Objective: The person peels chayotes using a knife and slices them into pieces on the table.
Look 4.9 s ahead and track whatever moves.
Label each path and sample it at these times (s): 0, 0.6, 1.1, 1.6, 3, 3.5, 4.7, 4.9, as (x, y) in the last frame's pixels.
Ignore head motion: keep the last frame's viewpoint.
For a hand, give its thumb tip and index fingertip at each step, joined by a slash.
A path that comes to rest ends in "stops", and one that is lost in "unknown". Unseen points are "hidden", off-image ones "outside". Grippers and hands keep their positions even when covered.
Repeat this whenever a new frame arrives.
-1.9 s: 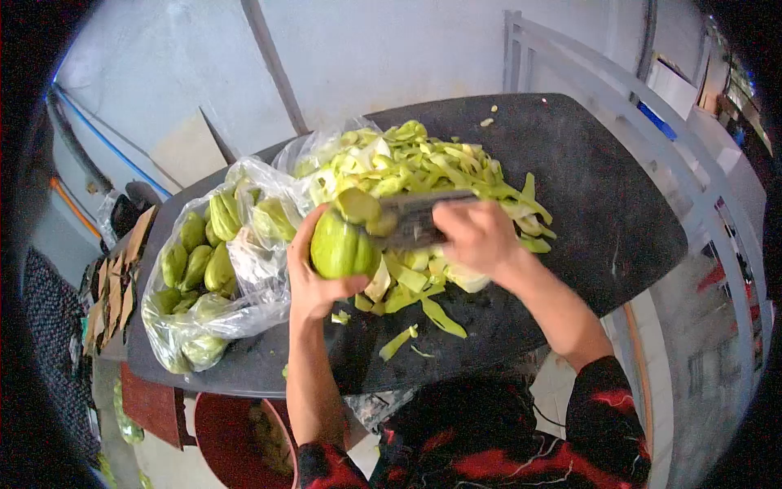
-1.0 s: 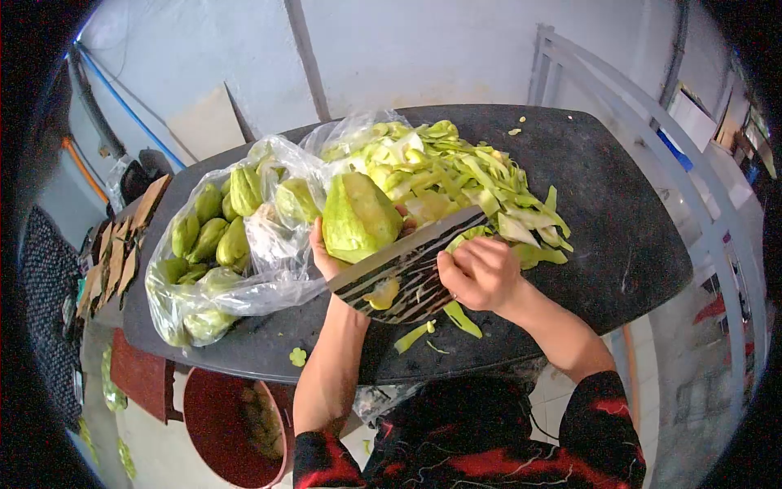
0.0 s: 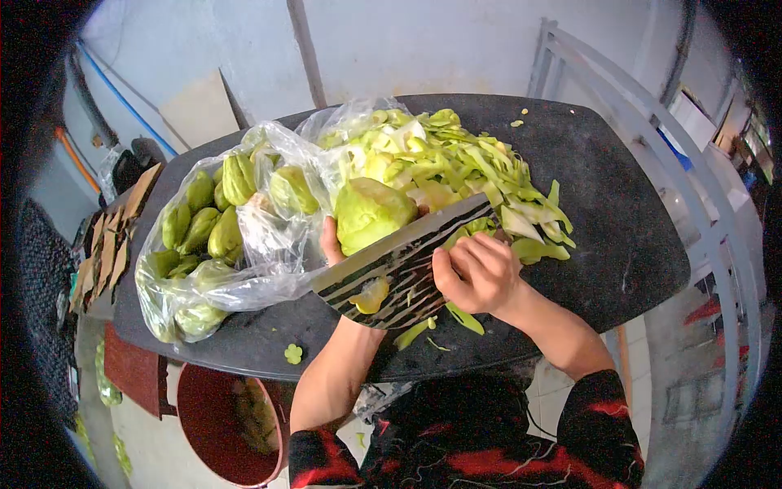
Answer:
green chayote: (371, 214) (354, 217) (360, 219) (378, 222) (372, 219) (376, 214) (384, 210) (380, 230)
striped cleaver knife: (398, 265) (425, 239) (440, 226) (437, 237) (445, 205) (409, 265) (415, 246) (437, 207)
left hand: (317, 220)/(380, 191) (305, 219)/(350, 186) (312, 210)/(356, 187) (329, 218)/(377, 188) (323, 216)/(368, 185) (328, 220)/(369, 193) (324, 227)/(366, 197) (333, 216)/(380, 189)
right hand: (443, 261)/(442, 256) (464, 243)/(465, 238) (469, 240)/(476, 236) (469, 253)/(481, 245) (476, 220)/(484, 211) (451, 261)/(450, 253) (459, 251)/(468, 242) (467, 229)/(474, 220)

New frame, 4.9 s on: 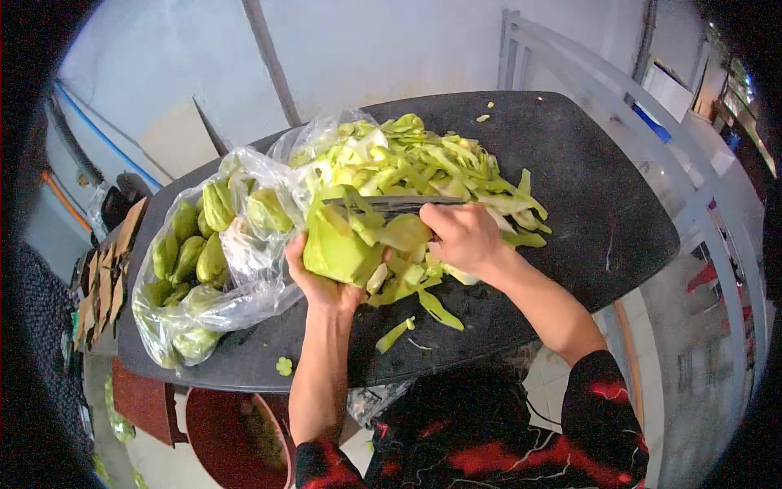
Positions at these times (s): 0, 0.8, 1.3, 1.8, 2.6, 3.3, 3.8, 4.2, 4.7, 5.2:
green chayote: (341, 240) (341, 222) (346, 222) (353, 242) (342, 218) (330, 228) (323, 232) (326, 219) (334, 243) (338, 227)
striped cleaver knife: (396, 211) (373, 266) (376, 268) (402, 202) (363, 262) (382, 235) (395, 207) (361, 263) (391, 206) (374, 257)
left hand: (295, 233)/(338, 201) (295, 239)/(330, 208) (299, 245)/(335, 213) (293, 252)/(334, 215) (300, 231)/(336, 208) (292, 234)/(319, 206) (275, 241)/(310, 202) (288, 241)/(319, 208) (285, 249)/(330, 205) (295, 249)/(331, 209)
right hand: (429, 229)/(433, 219) (417, 264)/(428, 256) (426, 266)/(435, 263) (434, 215)/(438, 207) (405, 252)/(403, 249) (421, 237)/(423, 237) (436, 226)/(443, 216) (411, 257)/(412, 246) (433, 224)/(443, 216) (421, 252)/(424, 245)

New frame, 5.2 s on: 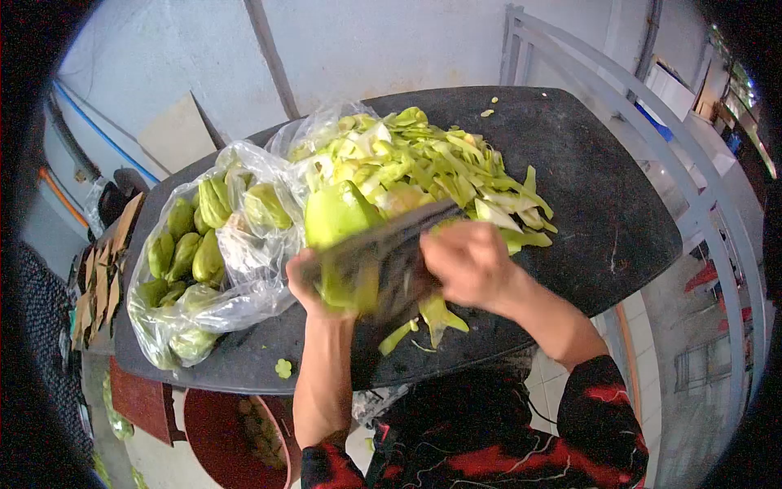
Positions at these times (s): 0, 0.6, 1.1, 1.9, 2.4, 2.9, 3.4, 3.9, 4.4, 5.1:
green chayote: (341, 226) (343, 222) (331, 231) (342, 224) (334, 242) (339, 244) (348, 249) (335, 240) (332, 222) (327, 241)
striped cleaver knife: (379, 259) (370, 280) (390, 212) (363, 281) (385, 236) (389, 223) (386, 220) (404, 192) (370, 264) (384, 236)
left hand: (295, 250)/(333, 207) (302, 247)/(340, 205) (277, 232)/(313, 200) (298, 236)/(334, 206) (287, 246)/(329, 207) (280, 248)/(330, 205) (291, 247)/(340, 207) (275, 243)/(325, 202) (287, 234)/(327, 206) (283, 238)/(322, 206)
right hand: (429, 253)/(433, 246) (426, 275)/(438, 270) (438, 228)/(442, 216) (411, 269)/(408, 264) (435, 249)/(442, 243) (435, 239)/(444, 232) (435, 237)/(441, 229) (444, 217)/(451, 205) (419, 255)/(420, 252) (431, 243)/(433, 243)

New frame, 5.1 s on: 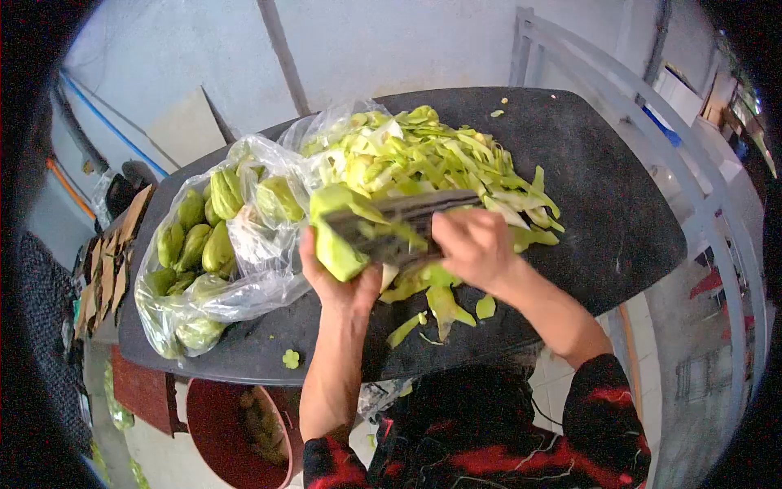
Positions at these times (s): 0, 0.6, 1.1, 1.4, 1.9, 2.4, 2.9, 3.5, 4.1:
green chayote: (341, 231) (345, 238) (348, 242) (353, 242) (336, 221) (337, 233) (345, 215) (348, 238) (362, 245)
striped cleaver knife: (397, 227) (401, 220) (396, 220) (416, 181) (389, 254) (400, 228) (385, 262) (404, 215) (405, 197)
left hand: (298, 227)/(336, 197) (295, 241)/(338, 194) (298, 249)/(342, 191) (292, 247)/(368, 186) (290, 221)/(336, 198) (291, 228)/(330, 200) (300, 232)/(349, 196) (299, 254)/(344, 203) (312, 262)/(353, 200)
right hand: (442, 236)/(445, 236) (444, 237)/(452, 228) (441, 239)/(445, 228) (459, 206)/(461, 193) (432, 252)/(434, 246) (439, 232)/(442, 232) (435, 259)/(433, 251) (443, 238)/(450, 229) (444, 223)/(454, 211)

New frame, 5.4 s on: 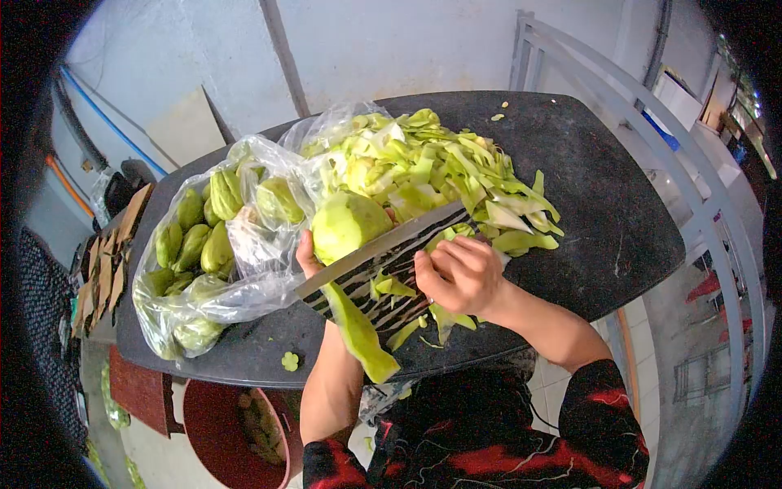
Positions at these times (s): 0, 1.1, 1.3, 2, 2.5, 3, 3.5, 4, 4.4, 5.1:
green chayote: (349, 226) (346, 221) (338, 235) (340, 242) (364, 245) (342, 225) (351, 226) (342, 221) (350, 238) (345, 237)
striped cleaver knife: (382, 273) (384, 266) (405, 237) (419, 229) (416, 207) (391, 261) (383, 266) (380, 264) (403, 240) (404, 219)
left hand: (292, 235)/(334, 205) (299, 241)/(335, 211) (293, 240)/(332, 200) (278, 257)/(329, 205) (308, 252)/(356, 199) (294, 233)/(334, 206) (297, 248)/(345, 213) (295, 248)/(343, 200) (285, 256)/(334, 204) (299, 235)/(331, 202)
right hand: (424, 265)/(427, 263) (437, 267)/(437, 253) (445, 251)/(460, 245) (453, 244)/(460, 237) (458, 225)/(459, 211) (435, 258)/(436, 250) (428, 257)/(426, 258) (430, 266)/(432, 252) (444, 251)/(454, 242) (446, 236)/(451, 227)

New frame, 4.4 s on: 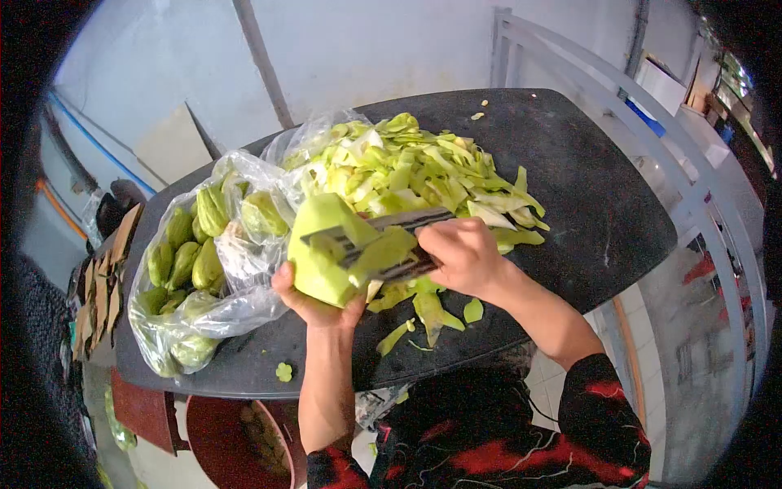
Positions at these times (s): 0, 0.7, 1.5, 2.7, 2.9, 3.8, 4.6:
striped cleaver knife: (381, 247) (383, 225) (384, 232) (393, 204) (387, 215) (376, 256) (383, 258)
left hand: (268, 269)/(313, 215) (280, 248)/(311, 213) (281, 250)/(315, 219) (282, 262)/(334, 210) (275, 249)/(317, 210) (286, 248)/(320, 220) (302, 262)/(333, 229)
right hand: (424, 254)/(432, 245) (426, 239)/(429, 230) (412, 241)/(425, 245) (437, 228)/(438, 213) (429, 234)/(437, 223) (422, 257)/(423, 255) (435, 257)/(441, 251)

